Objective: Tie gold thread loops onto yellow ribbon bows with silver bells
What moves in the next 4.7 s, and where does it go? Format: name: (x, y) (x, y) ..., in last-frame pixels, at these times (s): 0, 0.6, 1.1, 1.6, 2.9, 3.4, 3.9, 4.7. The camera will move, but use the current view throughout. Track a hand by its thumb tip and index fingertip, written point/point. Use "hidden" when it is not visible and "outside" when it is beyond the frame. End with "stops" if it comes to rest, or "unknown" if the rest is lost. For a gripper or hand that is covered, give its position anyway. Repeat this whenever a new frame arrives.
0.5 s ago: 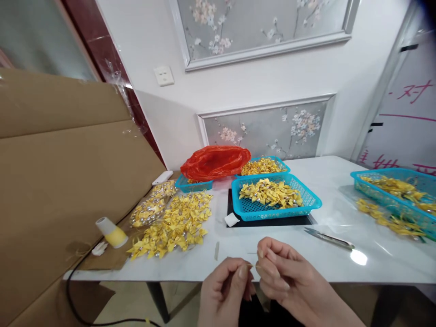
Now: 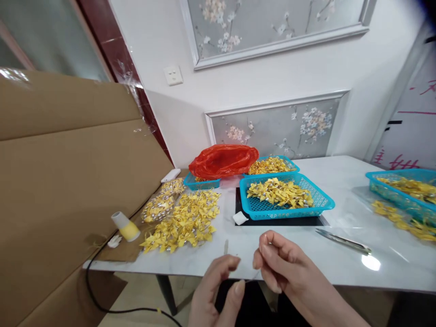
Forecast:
cone spool of yellow thread: (126, 226) (126, 226) (126, 226) (126, 226) (126, 226) (115, 259) (113, 268) outside
short scrap of gold thread: (249, 279) (237, 291) hidden hidden hidden hidden hidden hidden
sewing needle: (253, 260) (235, 273) hidden hidden hidden hidden hidden hidden
right hand: (275, 251)/(259, 248) (235, 274)/(236, 279) (254, 245)/(257, 261) (229, 256)/(227, 264) (130, 280)/(130, 273) (121, 245)/(121, 237) (122, 246)/(131, 231) (303, 304)/(294, 311)

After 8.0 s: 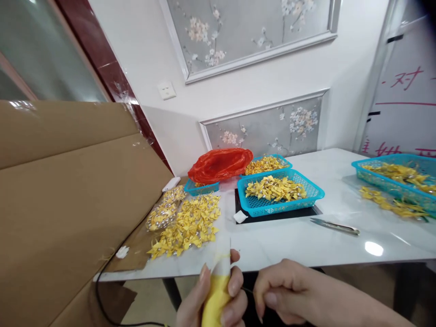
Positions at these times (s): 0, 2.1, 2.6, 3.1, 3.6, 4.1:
cone spool of yellow thread: (218, 289) (317, 315) (236, 281) (247, 275) (237, 291) (259, 298)
long strand of gold thread: hidden hidden hidden hidden (326, 274) (295, 211)
left hand: (211, 266)/(237, 257) (324, 280)/(338, 285) (251, 258)/(242, 259) (270, 256)/(260, 263) (248, 259)/(243, 261) (268, 266)/(261, 281)

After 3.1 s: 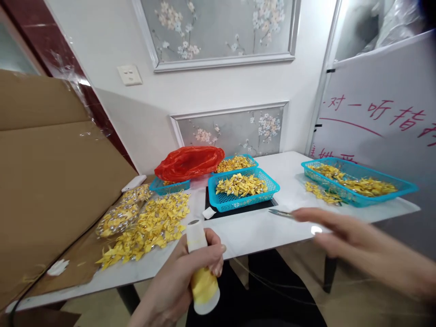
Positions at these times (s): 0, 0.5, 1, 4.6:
cone spool of yellow thread: (202, 269) (194, 288) (217, 292) (202, 279)
metal thread snips: (281, 213) (281, 213) (281, 213) (241, 249)
long strand of gold thread: hidden (268, 256) (250, 206) hidden
left hand: (225, 248)/(216, 256) (207, 255)/(203, 258) (228, 260)/(220, 275) (192, 260)/(210, 231)

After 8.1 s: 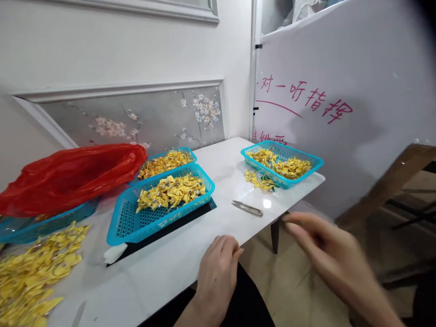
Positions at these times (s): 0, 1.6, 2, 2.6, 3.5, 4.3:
left hand: (238, 248)/(240, 262) outside outside outside outside outside

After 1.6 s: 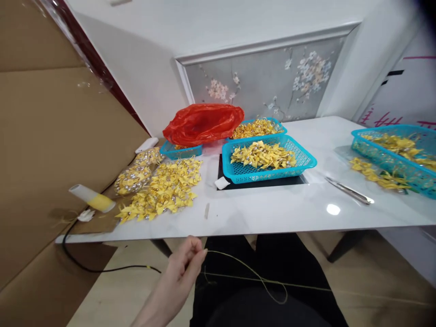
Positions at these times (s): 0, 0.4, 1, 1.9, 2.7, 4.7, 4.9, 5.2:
long strand of gold thread: (262, 280) (240, 280) (238, 267) (217, 286) (237, 279) hidden hidden (271, 253)
left hand: (203, 246)/(198, 261) (212, 258)/(208, 271) (210, 254)/(213, 263) (218, 252)/(221, 267) (215, 282)/(211, 301) (189, 254)/(191, 256) (227, 242)/(230, 239) (266, 248)/(267, 223)

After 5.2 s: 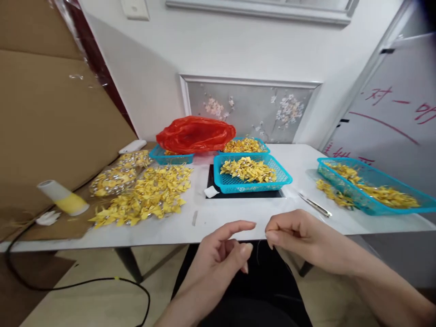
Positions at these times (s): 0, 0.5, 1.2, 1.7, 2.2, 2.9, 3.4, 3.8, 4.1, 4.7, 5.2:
long strand of gold thread: (258, 251) (254, 251) (249, 252) (232, 272) (253, 285) (256, 296) (250, 289) (233, 269) (233, 274) stops
left hand: (255, 245)/(255, 226) (228, 244)/(231, 262) (217, 246)/(215, 251) (220, 262)/(222, 276) (251, 280)/(255, 290) (251, 290)/(250, 307) (244, 280)/(239, 302) (235, 257)/(223, 283) (227, 257)/(233, 285) (239, 276)/(236, 284) (238, 270)/(234, 290)
right hand: (261, 235)/(272, 254) (258, 222)/(273, 240) (289, 206)/(266, 218) (270, 218)/(256, 212) (247, 258)/(225, 234) (270, 297)/(219, 272) (259, 284)/(229, 238) (236, 275)/(232, 282) (244, 271)/(242, 295) (246, 274)/(239, 293) (244, 271)/(239, 291)

